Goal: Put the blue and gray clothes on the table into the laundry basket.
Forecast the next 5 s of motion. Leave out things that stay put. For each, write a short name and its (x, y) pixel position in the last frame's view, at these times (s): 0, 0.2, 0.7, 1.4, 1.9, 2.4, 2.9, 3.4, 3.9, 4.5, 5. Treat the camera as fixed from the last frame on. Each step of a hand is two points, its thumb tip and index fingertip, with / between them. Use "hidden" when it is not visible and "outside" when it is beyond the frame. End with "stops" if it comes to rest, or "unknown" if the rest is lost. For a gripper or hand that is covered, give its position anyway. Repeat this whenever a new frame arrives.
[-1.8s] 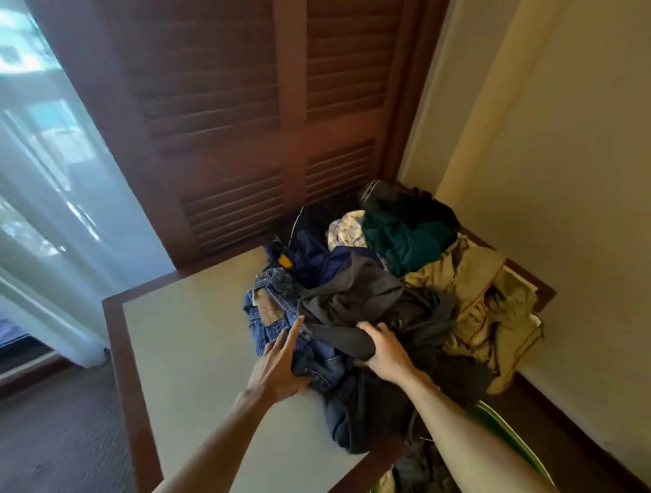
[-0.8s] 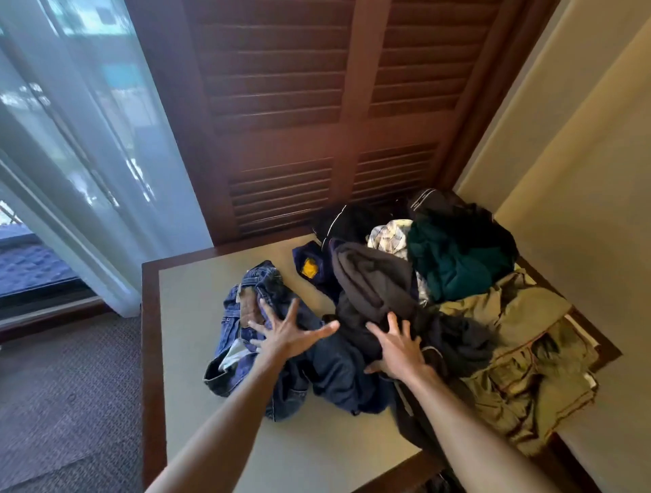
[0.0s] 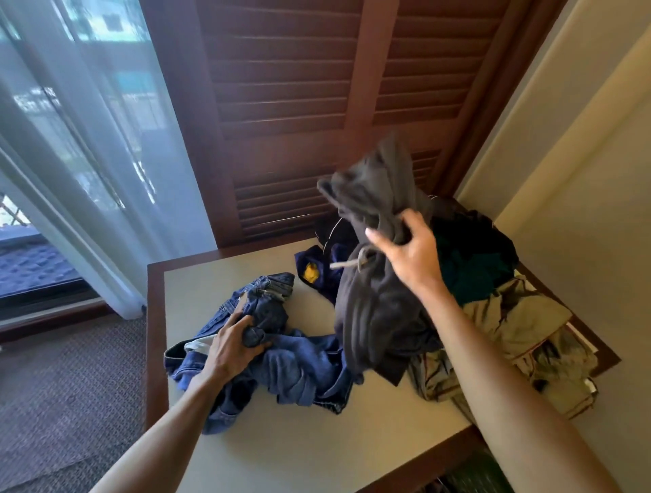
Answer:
blue denim jeans: (264, 356) (262, 357) (263, 362) (250, 330) (252, 368) (255, 373) (256, 368) (332, 362) outside outside outside
gray drawstring sweat garment: (378, 264) (384, 339) (368, 339) (352, 281) (337, 343) (337, 339) (351, 355) (485, 400) outside outside outside
left hand: (272, 346)/(254, 333) (272, 349)/(252, 332) (287, 354)/(247, 302) (260, 310)/(261, 274) (287, 399)/(282, 313) (292, 376)/(280, 329) (280, 347)/(274, 327) (359, 339)/(354, 312) outside/(598, 458) outside outside
right hand: (369, 235)/(384, 235) (384, 375)/(384, 347) (343, 353)/(384, 325) (359, 271)/(363, 264) (321, 384)/(340, 313) (315, 364)/(332, 324) (349, 360)/(363, 344) (488, 399)/(507, 370) outside outside outside

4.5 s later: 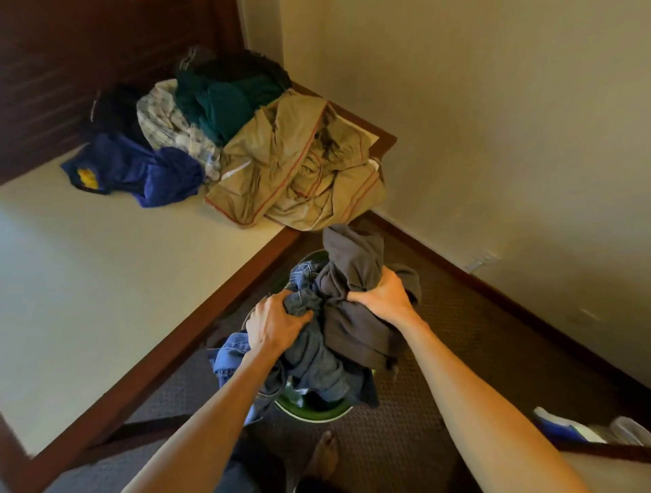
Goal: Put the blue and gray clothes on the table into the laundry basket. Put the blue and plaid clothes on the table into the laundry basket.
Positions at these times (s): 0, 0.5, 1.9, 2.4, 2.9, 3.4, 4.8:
blue denim jeans: (300, 346) (307, 358) stops
gray drawstring sweat garment: (358, 300) (345, 313) hidden hidden hidden hidden hidden
blue garment with yellow patch: (137, 171) (137, 171) (167, 212) (118, 291) (106, 305) (113, 288) (125, 285)
plaid garment: (173, 127) (173, 127) (192, 160) (114, 219) (166, 240) (177, 251) (196, 262)
left hand: (313, 309)/(300, 297) (301, 298)/(287, 284) (141, 207)/(139, 195) (78, 265)/(71, 259) (79, 282)/(50, 242) (27, 261)/(25, 244) (37, 228)/(34, 235)
right hand: (341, 294)/(353, 272) (353, 299)/(364, 278) (155, 160)/(163, 147) (64, 178)/(49, 167) (121, 229)/(102, 165) (76, 227)/(84, 207) (60, 232)/(104, 200)

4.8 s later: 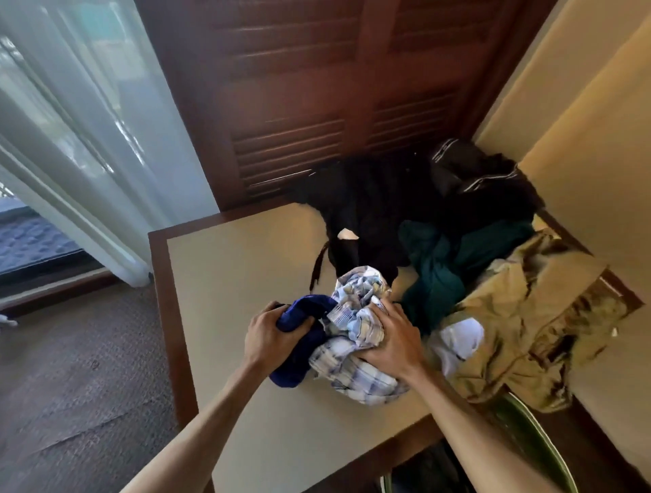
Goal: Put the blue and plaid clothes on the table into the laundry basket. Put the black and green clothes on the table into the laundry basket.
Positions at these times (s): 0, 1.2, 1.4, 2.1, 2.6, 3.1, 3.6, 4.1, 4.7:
blue garment with yellow patch: (297, 337) (444, 429) (416, 468) (416, 468) hidden hidden hidden hidden hidden
plaid garment: (356, 335) (481, 444) (461, 456) (461, 456) (461, 456) hidden hidden hidden hidden
black garment with white piping: (361, 211) (361, 211) (361, 211) (361, 211) (361, 211) (361, 233) (313, 257) (285, 271) (307, 274)
left hand: (311, 321)/(305, 325) outside outside/(517, 491) (461, 371)/(432, 334) (343, 264)/(328, 246) (382, 214)/(358, 192) (314, 274)/(309, 269) (284, 234)/(280, 223) (309, 187)/(313, 193)
right hand: (345, 351)/(362, 304) outside outside (474, 366)/(487, 331) (378, 278)/(395, 248) (389, 229)/(408, 202) (340, 268)/(336, 260) (338, 225)/(340, 232) (302, 219)/(311, 210)

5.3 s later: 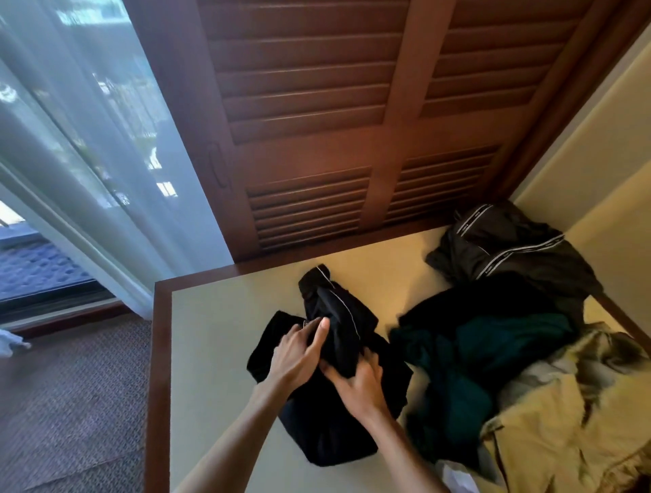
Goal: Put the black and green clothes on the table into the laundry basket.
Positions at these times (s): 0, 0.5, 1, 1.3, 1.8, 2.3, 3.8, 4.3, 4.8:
black garment with white piping: (328, 371) (328, 380) (325, 392) (274, 401) (261, 404) (294, 422) (291, 413) (330, 460) outside
dark green garment: (478, 366) (478, 366) (461, 374) (389, 333) (403, 375) (403, 359) (394, 395) (444, 453) outside
left hand: (325, 318)/(325, 317) (361, 341)/(348, 322) (364, 374)/(340, 344) (306, 376)/(282, 352) (292, 369)/(270, 351) (337, 449)/(318, 375) (328, 404)/(315, 357) (375, 434)/(361, 368) outside
right hand: (316, 363)/(332, 340) (328, 381)/(351, 345) (425, 382)/(434, 353) (396, 297)/(405, 294) (374, 363)/(394, 317) (371, 376)/(374, 336) (361, 383)/(376, 355) (421, 421)/(448, 385) outside

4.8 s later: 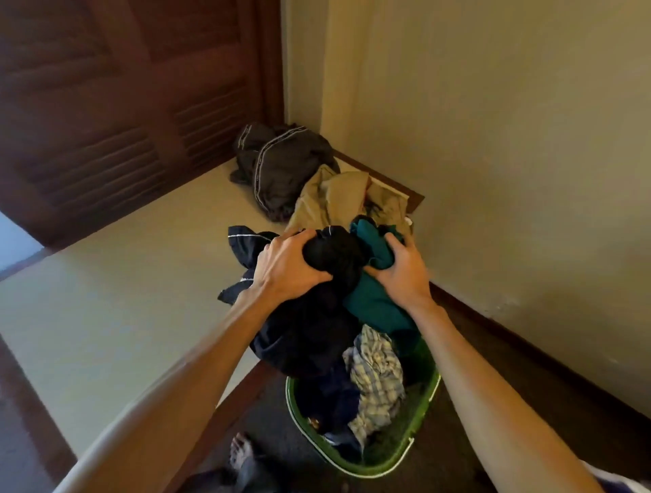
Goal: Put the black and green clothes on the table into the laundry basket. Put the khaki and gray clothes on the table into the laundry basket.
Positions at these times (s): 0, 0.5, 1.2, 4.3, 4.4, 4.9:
black garment with white piping: (303, 303) (395, 387) (369, 390) hidden hidden hidden
dark green garment: (378, 285) (438, 354) (415, 363) hidden hidden hidden
khaki garment with red piping: (348, 201) (348, 201) (348, 201) (229, 275) (222, 274) (236, 273)
dark gray garment with white stripes: (283, 165) (283, 165) (283, 165) (128, 263) (125, 259) (123, 274)
left hand: (337, 275)/(321, 241) (412, 349)/(384, 319) (378, 357)/(350, 332) (132, 226)/(123, 220) (156, 225)/(139, 214) (164, 250)/(154, 256)
right hand: (360, 266)/(381, 237) (420, 334)/(431, 309) (394, 324)/(398, 304) (195, 226)/(215, 189) (182, 260)/(199, 215) (217, 246)/(215, 239)

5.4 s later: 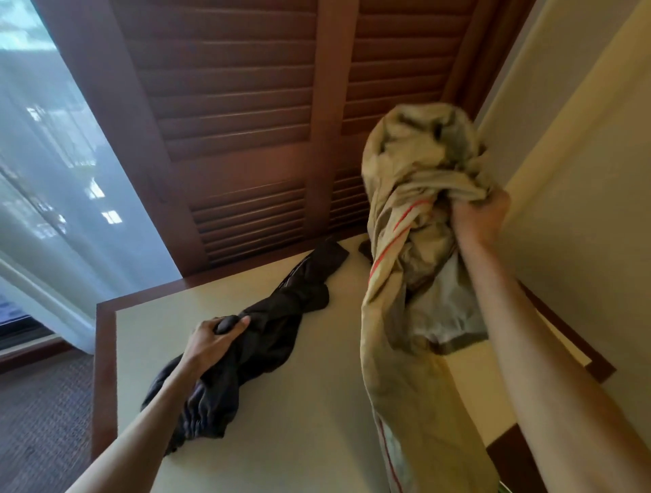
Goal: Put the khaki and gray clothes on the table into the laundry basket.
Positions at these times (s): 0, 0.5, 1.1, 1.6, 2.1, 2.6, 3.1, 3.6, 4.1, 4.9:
khaki garment with red piping: (422, 254) (370, 358) (374, 371) (355, 336) (371, 389) (378, 390) (385, 376) (401, 339) (420, 377) (356, 352)
dark gray garment with white stripes: (239, 351) (232, 363) (231, 362) (275, 353) (266, 376) (275, 366) (278, 366) (267, 376) (281, 375) (271, 377)
left hand: (247, 318)/(245, 328) (257, 332)/(257, 337) (302, 343)/(286, 331) (294, 269)/(303, 288) (279, 331)/(282, 342) (320, 364)/(318, 337) (300, 326)/(287, 342) (286, 337)/(274, 336) (291, 322)/(284, 346) (315, 364)/(305, 327)
right hand: (456, 181)/(454, 179) (379, 362)/(384, 343) (307, 397)/(333, 343) (358, 274)/(371, 265) (360, 399)/(376, 353) (318, 389)/(335, 361) (354, 331)/(361, 322) (403, 323)/(420, 317) (445, 405)/(444, 369) (325, 334)/(347, 314)

